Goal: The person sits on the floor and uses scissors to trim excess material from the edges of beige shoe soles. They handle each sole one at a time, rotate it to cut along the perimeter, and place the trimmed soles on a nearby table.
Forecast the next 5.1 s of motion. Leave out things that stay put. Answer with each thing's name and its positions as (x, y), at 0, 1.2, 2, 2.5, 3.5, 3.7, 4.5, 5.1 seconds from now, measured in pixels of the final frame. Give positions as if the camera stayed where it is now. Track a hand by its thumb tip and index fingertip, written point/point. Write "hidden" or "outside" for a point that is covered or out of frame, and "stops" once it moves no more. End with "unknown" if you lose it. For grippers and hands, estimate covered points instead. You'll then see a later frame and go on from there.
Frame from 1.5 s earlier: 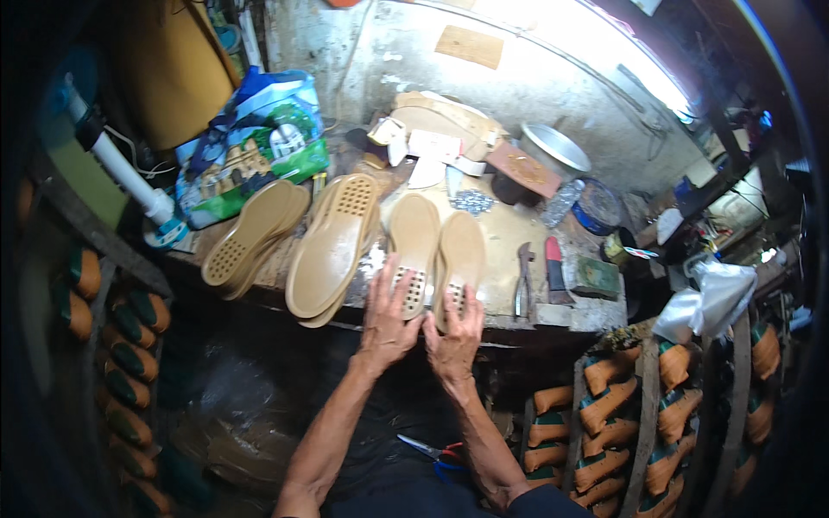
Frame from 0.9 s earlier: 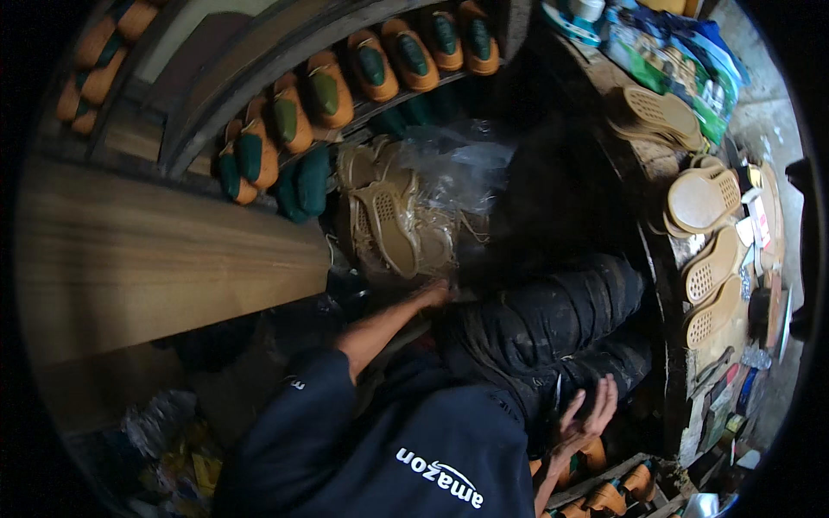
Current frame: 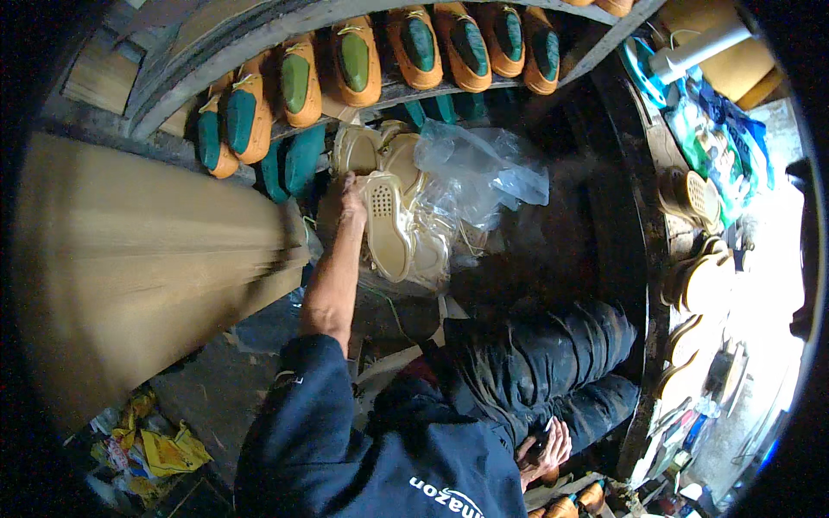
scissors with blue and red handles: hidden (500, 464) (582, 444) (616, 462) (549, 413) (546, 416) (565, 436) (555, 445)
beige rubber shoe sole: (386, 227) (628, 454) (590, 453) (631, 387) (608, 369) (610, 361) (611, 366) (604, 381)
beige shoe sole with wide ragged edges: hidden (555, 424) (519, 418) (580, 405) (597, 424) stops
left hand: (353, 181)/(359, 186) (608, 391)/(614, 383) (555, 426)/(567, 396) (597, 361)/(610, 317) (574, 334)/(573, 314) (567, 326)/(571, 302) (561, 325)/(568, 301) (552, 343)/(562, 320)
right hand: (532, 436)/(555, 421) (488, 472)/(526, 457) (577, 439)/(585, 441) (612, 454)/(619, 454) (558, 406)/(533, 402) (540, 415)/(524, 419) (545, 443)/(578, 428) (538, 454)/(562, 441)

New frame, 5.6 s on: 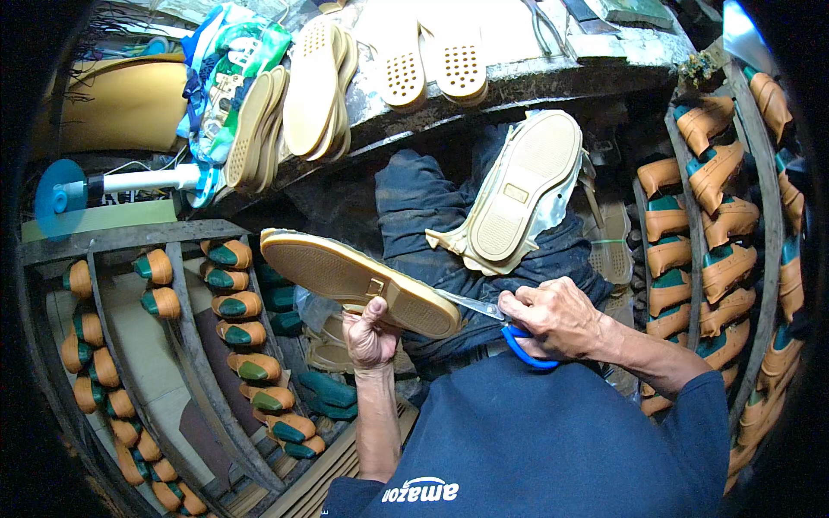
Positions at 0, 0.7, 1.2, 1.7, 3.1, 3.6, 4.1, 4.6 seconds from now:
beige rubber shoe sole: (361, 281) (383, 285) (392, 287) (404, 290) (425, 303) (430, 298) stops
left hand: (373, 303)/(359, 273) (399, 308)/(384, 278) (408, 308)/(398, 279) (419, 317)/(412, 284) (434, 315)/(426, 288) (442, 312)/(436, 282) (435, 308)/(434, 282) (443, 311)/(439, 282)
right hand: (511, 333)/(508, 306) (513, 339)/(509, 311) (512, 336)/(514, 312) (519, 339)/(511, 307) (521, 332)/(514, 297) (510, 329)/(508, 293) (515, 339)/(511, 301) (506, 320)/(506, 287)

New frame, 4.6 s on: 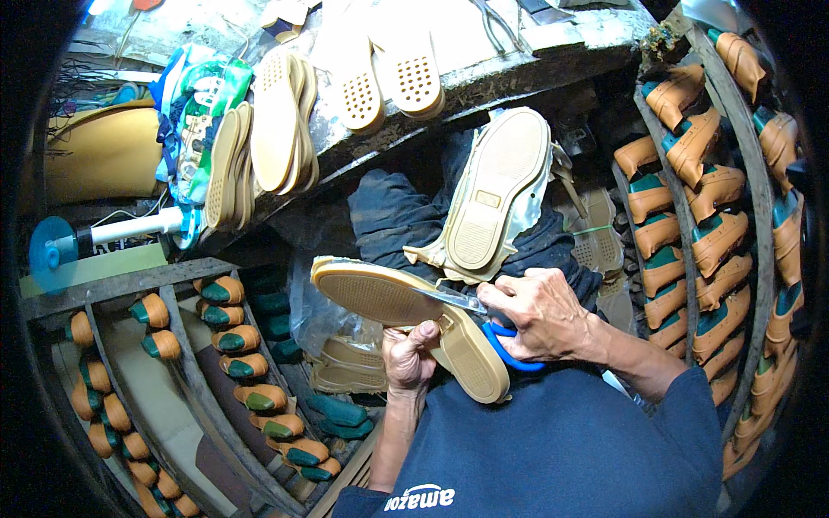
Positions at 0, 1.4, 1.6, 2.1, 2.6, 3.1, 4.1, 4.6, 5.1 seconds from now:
scissors with blue and red handles: (482, 310) (469, 307) (459, 306) (451, 298) (456, 309) (439, 296) (440, 296) (450, 297) (454, 295)
beige rubber shoe sole: (417, 310) (378, 291) (377, 299) (390, 307) (379, 299) (386, 311) (387, 312) (388, 313) (399, 320)
left hand: (428, 325)/(422, 297) (376, 291)/(369, 263) (378, 298)/(371, 269) (395, 309)/(384, 274) (363, 294)/(353, 267) (373, 298)/(365, 268) (378, 302)/(369, 272) (383, 309)/(376, 274) (394, 317)/(390, 280)
right hand: (491, 327)/(487, 295) (477, 337)/(472, 300) (463, 338)/(462, 296) (458, 316)/(459, 288) (459, 333)/(460, 301) (445, 327)/(445, 286) (440, 326)/(446, 287) (446, 323)/(453, 290) (458, 318)/(459, 289)

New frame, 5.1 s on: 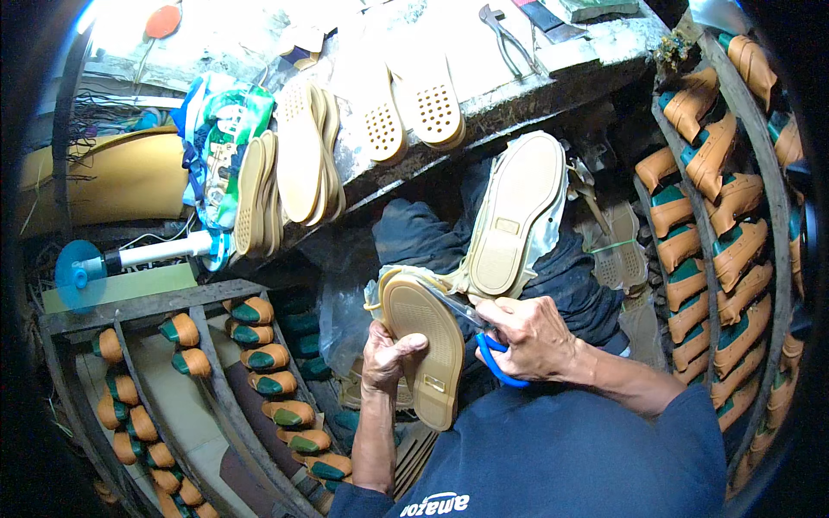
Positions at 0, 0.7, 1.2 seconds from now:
scissors with blue and red handles: (478, 321) (492, 326) (535, 334)
beige rubber shoe sole: (425, 344) (441, 355) (435, 348)
left hand: (420, 341)/(416, 306) (438, 354)/(438, 315) (439, 346)/(447, 317)
right hand: (482, 343)/(482, 315) (497, 353)/(496, 315) (540, 353)/(538, 325)

